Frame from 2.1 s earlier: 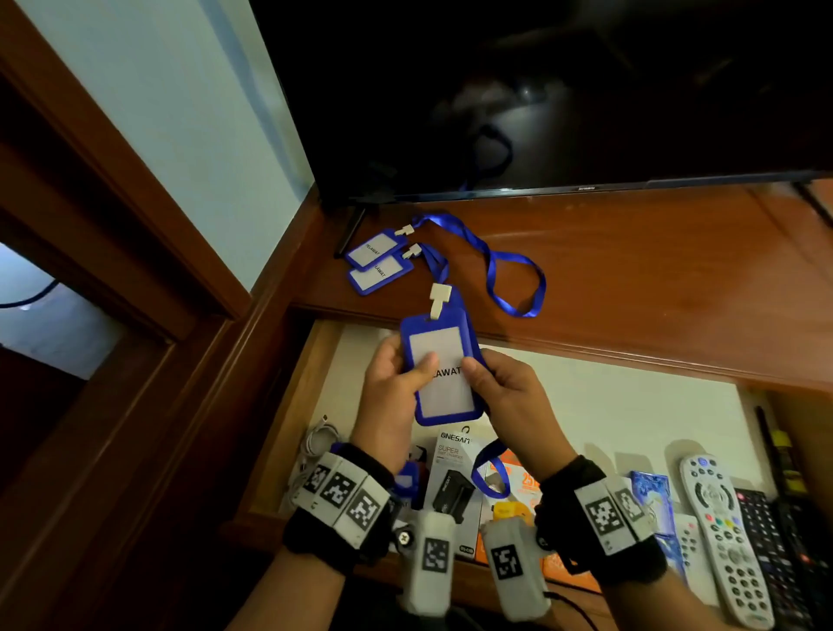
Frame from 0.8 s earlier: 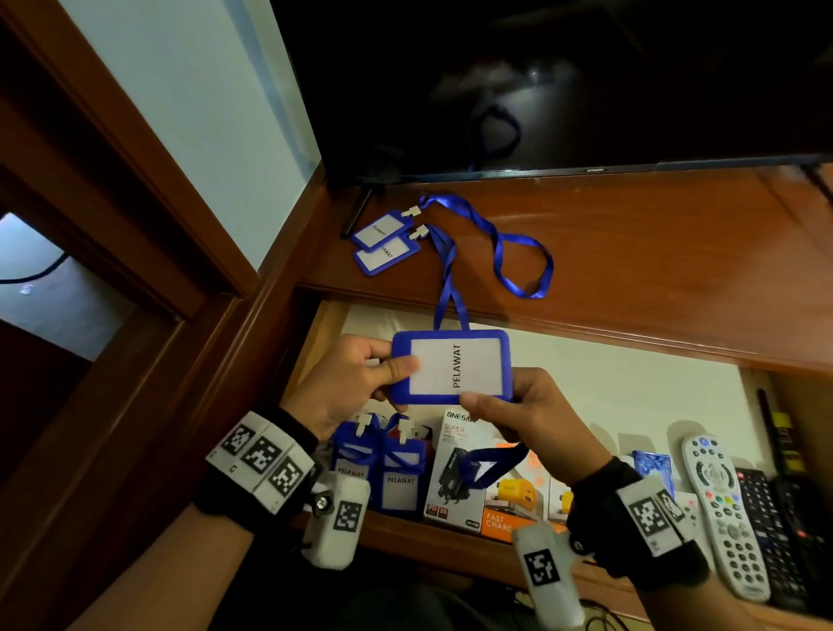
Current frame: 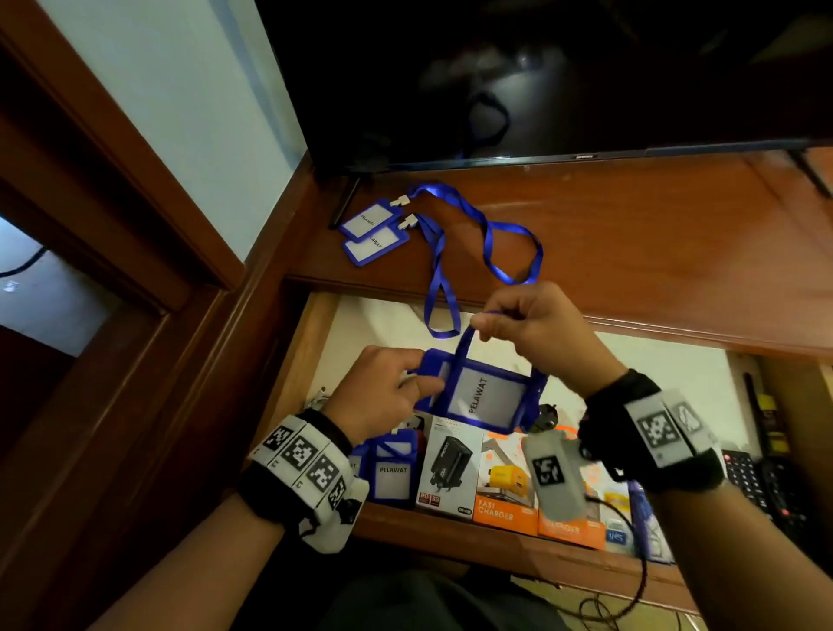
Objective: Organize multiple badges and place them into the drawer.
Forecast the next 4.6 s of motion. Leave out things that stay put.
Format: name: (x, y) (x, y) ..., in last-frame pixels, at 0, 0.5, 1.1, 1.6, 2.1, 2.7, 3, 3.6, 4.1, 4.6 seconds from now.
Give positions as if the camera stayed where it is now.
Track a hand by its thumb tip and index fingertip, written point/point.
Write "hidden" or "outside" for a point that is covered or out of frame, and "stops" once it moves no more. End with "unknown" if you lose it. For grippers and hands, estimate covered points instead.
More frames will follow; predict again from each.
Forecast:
blue visitor badge with lanyard: (479, 393) (435, 302) (452, 436) (453, 318) (381, 407) (357, 450) (348, 468) stops
blue visitor badge with lanyard: (368, 220) (368, 220) (368, 220) (368, 220) (368, 220) (368, 220) (365, 220) (375, 217) (433, 190) (533, 276)
left hand: (437, 376)/(445, 371) (393, 308)/(409, 302) (421, 407)/(421, 413) (412, 322)/(429, 308) (362, 377)/(356, 384) (353, 428)/(353, 425) (363, 435)/(371, 403) (322, 332)/(324, 329) (377, 252)/(361, 216) (524, 273)/(545, 255)
right hand: (469, 316)/(484, 337) (434, 369)/(444, 399) (445, 375)/(466, 405) (442, 358)/(444, 375) (453, 379)/(448, 388) (407, 244)/(397, 247) (376, 222)/(393, 202) (371, 215)/(396, 182) (461, 192)/(463, 174) (549, 276)/(552, 268)

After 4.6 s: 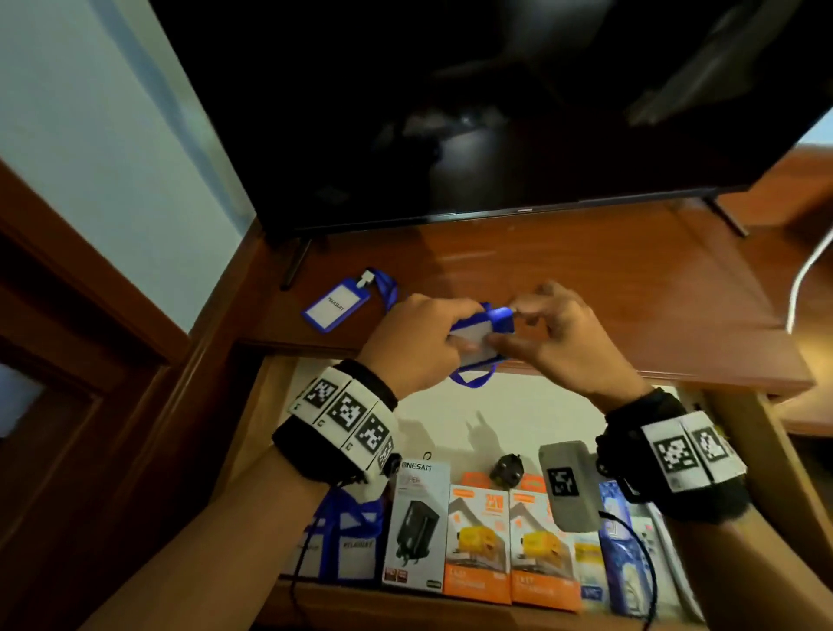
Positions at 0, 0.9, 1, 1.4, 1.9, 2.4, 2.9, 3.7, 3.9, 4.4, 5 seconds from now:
blue visitor badge with lanyard: (476, 338) (462, 330) (455, 322) (474, 369) (456, 465) (463, 389) (424, 356) (428, 355) (399, 379) (414, 428) (343, 378)
left hand: (467, 337)/(485, 318) (465, 318)/(469, 297) (456, 307)/(460, 290) (476, 347)/(470, 317) (437, 430)/(436, 399) (428, 377)/(418, 353) (393, 362)/(391, 361) (388, 372)/(400, 360) (363, 384)/(362, 380) (362, 425)/(380, 402) (302, 393)/(319, 376)
right hand: (490, 340)/(491, 333) (547, 308)/(559, 325) (554, 307)/(555, 337) (497, 342)/(476, 341) (466, 388)/(480, 427) (464, 402)/(459, 392) (422, 439)/(435, 450) (416, 417)/(429, 453) (383, 458)/(401, 484) (409, 424)/(411, 420) (328, 400)/(331, 426)

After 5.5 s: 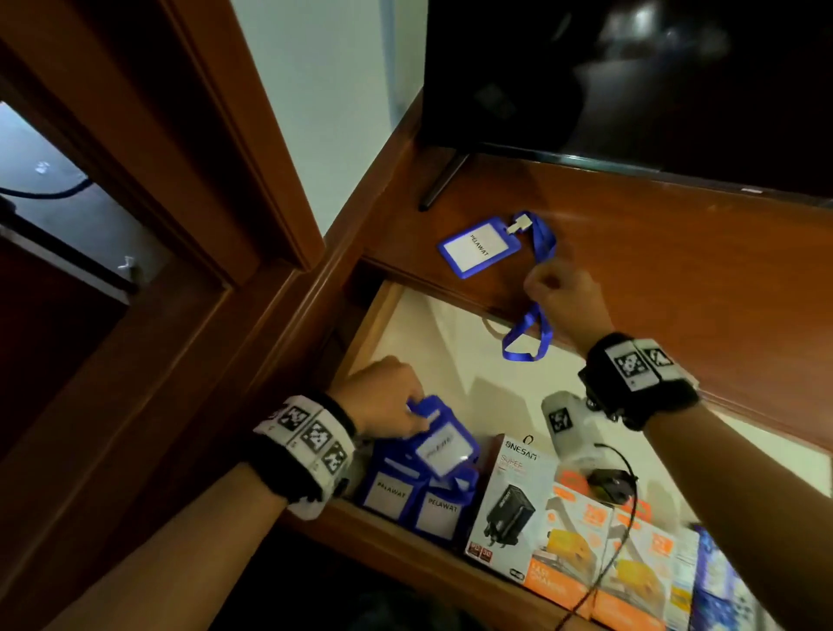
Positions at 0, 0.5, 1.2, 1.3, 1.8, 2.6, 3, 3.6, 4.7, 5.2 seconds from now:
blue visitor badge with lanyard: (440, 442) (455, 517) (446, 509) stops
blue visitor badge with lanyard: (478, 247) (494, 259) (539, 315) (542, 315) (572, 368) (570, 442) (575, 407) (628, 451) (590, 560) (597, 371)
left hand: (429, 423)/(412, 424) (470, 491)/(468, 477) (480, 400)/(474, 379) (474, 382)/(467, 370) (533, 377)/(529, 318) (591, 430)/(600, 418) (584, 374)/(595, 371) (623, 413)/(657, 353) (543, 497)/(561, 484) (554, 368)/(546, 356)
right hand: (532, 286)/(524, 286) (474, 259)/(495, 242) (515, 309)/(556, 275) (524, 308)/(565, 286) (588, 324)/(582, 313) (678, 378)/(675, 384) (643, 403)/(662, 444) (631, 438)/(600, 431) (603, 455)/(636, 493) (559, 443)/(576, 492)

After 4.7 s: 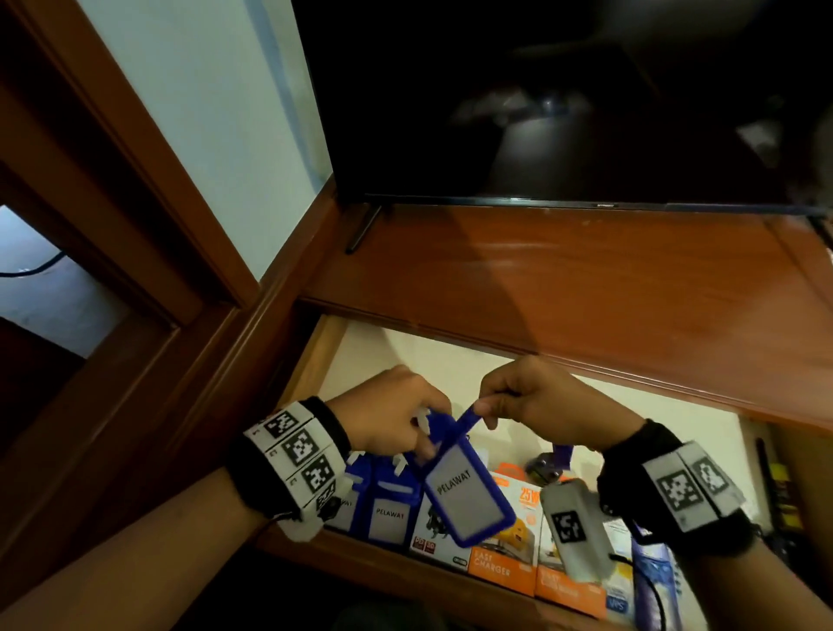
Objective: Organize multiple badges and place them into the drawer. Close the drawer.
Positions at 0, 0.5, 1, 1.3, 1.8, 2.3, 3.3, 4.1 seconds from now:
blue visitor badge with lanyard: (463, 487) (454, 338) (488, 458) (485, 461) (332, 503) (338, 500) (366, 434) hidden
wooden drawer with pale lining: (566, 468) (566, 468) (566, 468) (566, 468) (566, 468) (566, 468) (552, 463) (540, 407)
left hand: (434, 451)/(445, 437) (425, 343)/(417, 334) (441, 439)/(435, 427) (437, 444)/(425, 434) (343, 471)/(342, 458) (344, 475)/(361, 432) (446, 538)/(451, 498) (482, 368)/(518, 299)
right hand: (469, 403)/(492, 426) (442, 405)/(456, 440) (466, 412)/(467, 446) (451, 455)/(441, 453) (520, 527)/(535, 550) outside/(550, 589) (554, 575)/(547, 531) (568, 398)/(581, 308)

